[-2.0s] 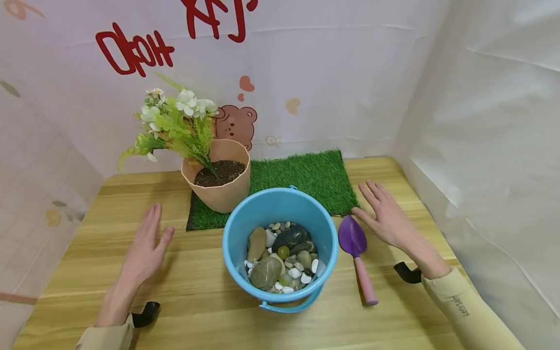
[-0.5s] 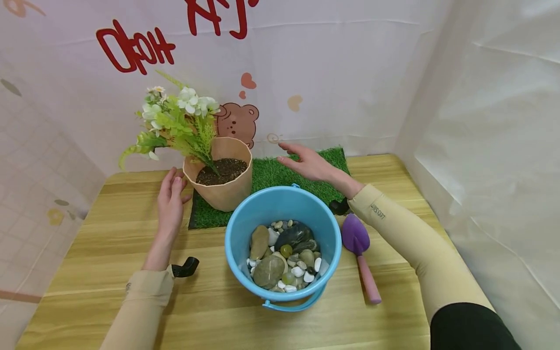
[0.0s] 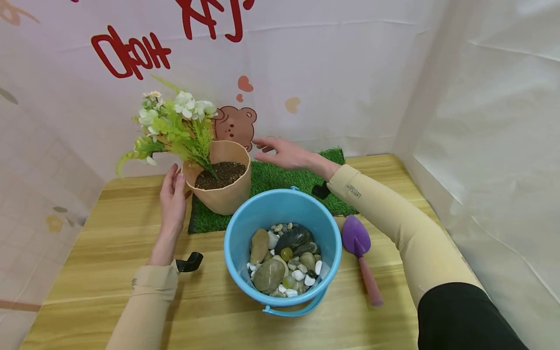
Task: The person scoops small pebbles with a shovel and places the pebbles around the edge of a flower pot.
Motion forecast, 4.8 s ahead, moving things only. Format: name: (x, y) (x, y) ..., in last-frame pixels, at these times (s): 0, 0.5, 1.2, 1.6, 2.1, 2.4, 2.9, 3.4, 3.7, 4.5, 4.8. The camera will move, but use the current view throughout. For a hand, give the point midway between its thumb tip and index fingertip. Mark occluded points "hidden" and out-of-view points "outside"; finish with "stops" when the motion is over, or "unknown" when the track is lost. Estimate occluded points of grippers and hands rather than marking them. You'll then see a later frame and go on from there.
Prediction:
peach flower pot with white flowers: (219, 179) (219, 179) (219, 179) (223, 174) (251, 168) (264, 170) (276, 172) stops
left hand: (177, 169) (181, 168) (189, 176) (195, 172) (224, 164) (240, 164) (251, 167) (249, 165) (248, 166) (236, 184) (225, 187)
right hand: (253, 147) (243, 147) (241, 155) (245, 150) (275, 144) (290, 149) (303, 153) (306, 152) (306, 154) (321, 174) (338, 198)

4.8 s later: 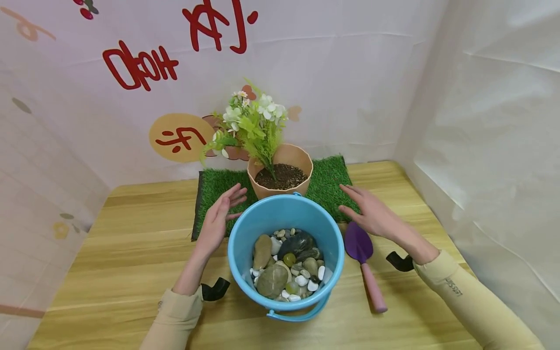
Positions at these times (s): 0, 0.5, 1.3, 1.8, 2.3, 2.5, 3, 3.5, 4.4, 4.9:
purple trowel with pink handle: (363, 262) (363, 262) (363, 262) (363, 260) (368, 252) (369, 245) (365, 216) (360, 187) (308, 227) (302, 245)
left hand: (234, 190) (232, 204) (246, 216) stops
right hand: (342, 196) (358, 232) (372, 278) (376, 284) (388, 261) (386, 252) (382, 225) (375, 197) (320, 232) (314, 248)

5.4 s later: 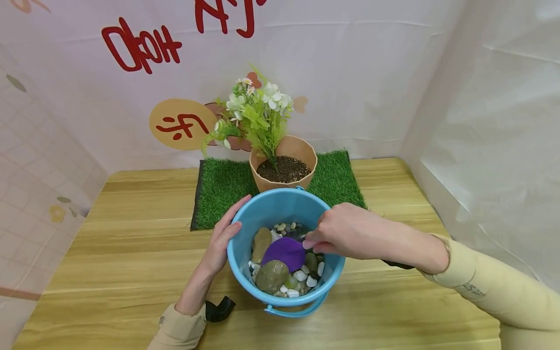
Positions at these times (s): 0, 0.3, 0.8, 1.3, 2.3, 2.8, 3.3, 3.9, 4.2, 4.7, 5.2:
purple trowel with pink handle: (300, 247) (298, 250) (298, 256) (293, 255) (303, 248) (312, 230) (323, 197) (322, 171) (320, 162) (316, 153) (311, 152)
large olive-gray oval stone: (272, 276) (272, 276) (270, 275) (268, 274) (267, 268) (273, 238) (284, 197) (291, 166) (291, 157) (289, 149) (288, 151)
right hand: (313, 253) (310, 256) (311, 261) (305, 258) (312, 250) (325, 232) (335, 199) (332, 173) (329, 164) (324, 155) (317, 154)

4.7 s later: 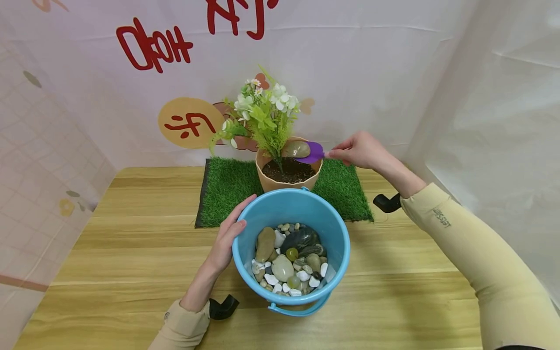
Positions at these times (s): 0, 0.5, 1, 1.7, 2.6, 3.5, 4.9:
purple trowel with pink handle: (322, 155) (316, 153) (312, 155) (317, 152) (333, 149) (321, 195) (304, 234)
large olive-gray oval stone: (296, 150) (294, 151) (291, 159) (294, 164) stops
right hand: (330, 157) (322, 155) (318, 159) (329, 151) (350, 154) (330, 201) (321, 237)

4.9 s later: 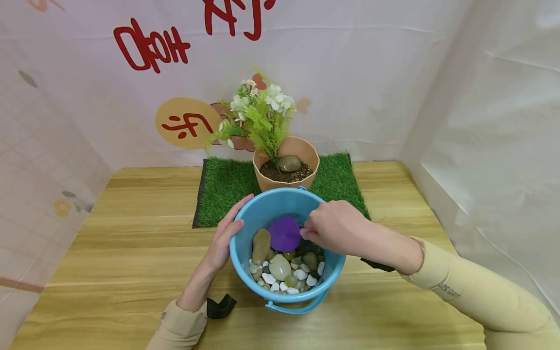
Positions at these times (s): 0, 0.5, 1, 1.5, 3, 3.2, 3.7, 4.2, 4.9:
purple trowel with pink handle: (297, 233) (293, 231) (289, 248) (290, 247) (318, 215) (321, 205) (325, 178) (322, 165) (309, 168)
oblong tan stone: (261, 246) (260, 246) (256, 252) (256, 252) (270, 212) (273, 200) (284, 168) (285, 156) (273, 168)
right hand: (315, 236) (310, 238) (296, 250) (296, 248) (331, 220) (335, 210) (338, 181) (331, 167) (317, 169)

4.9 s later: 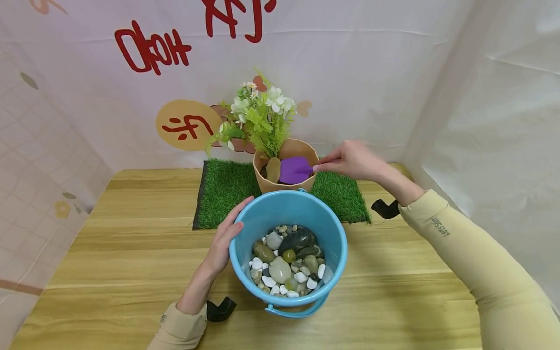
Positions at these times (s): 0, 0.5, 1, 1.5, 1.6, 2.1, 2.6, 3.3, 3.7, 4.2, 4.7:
purple trowel with pink handle: (310, 170) (297, 165) (308, 165) (316, 169) (318, 171) (317, 202) (317, 229) (309, 241) (308, 240) (302, 249) (299, 253)
small round yellow-green pebble: (289, 256) (289, 256) (289, 256) (289, 256) (289, 256) (289, 256) (289, 256) (288, 257) (287, 257) (281, 267) (277, 264)
right hand: (317, 171) (304, 168) (314, 167) (326, 170) (327, 172) (327, 204) (332, 234) (322, 246) (321, 247) (320, 256) (309, 256)

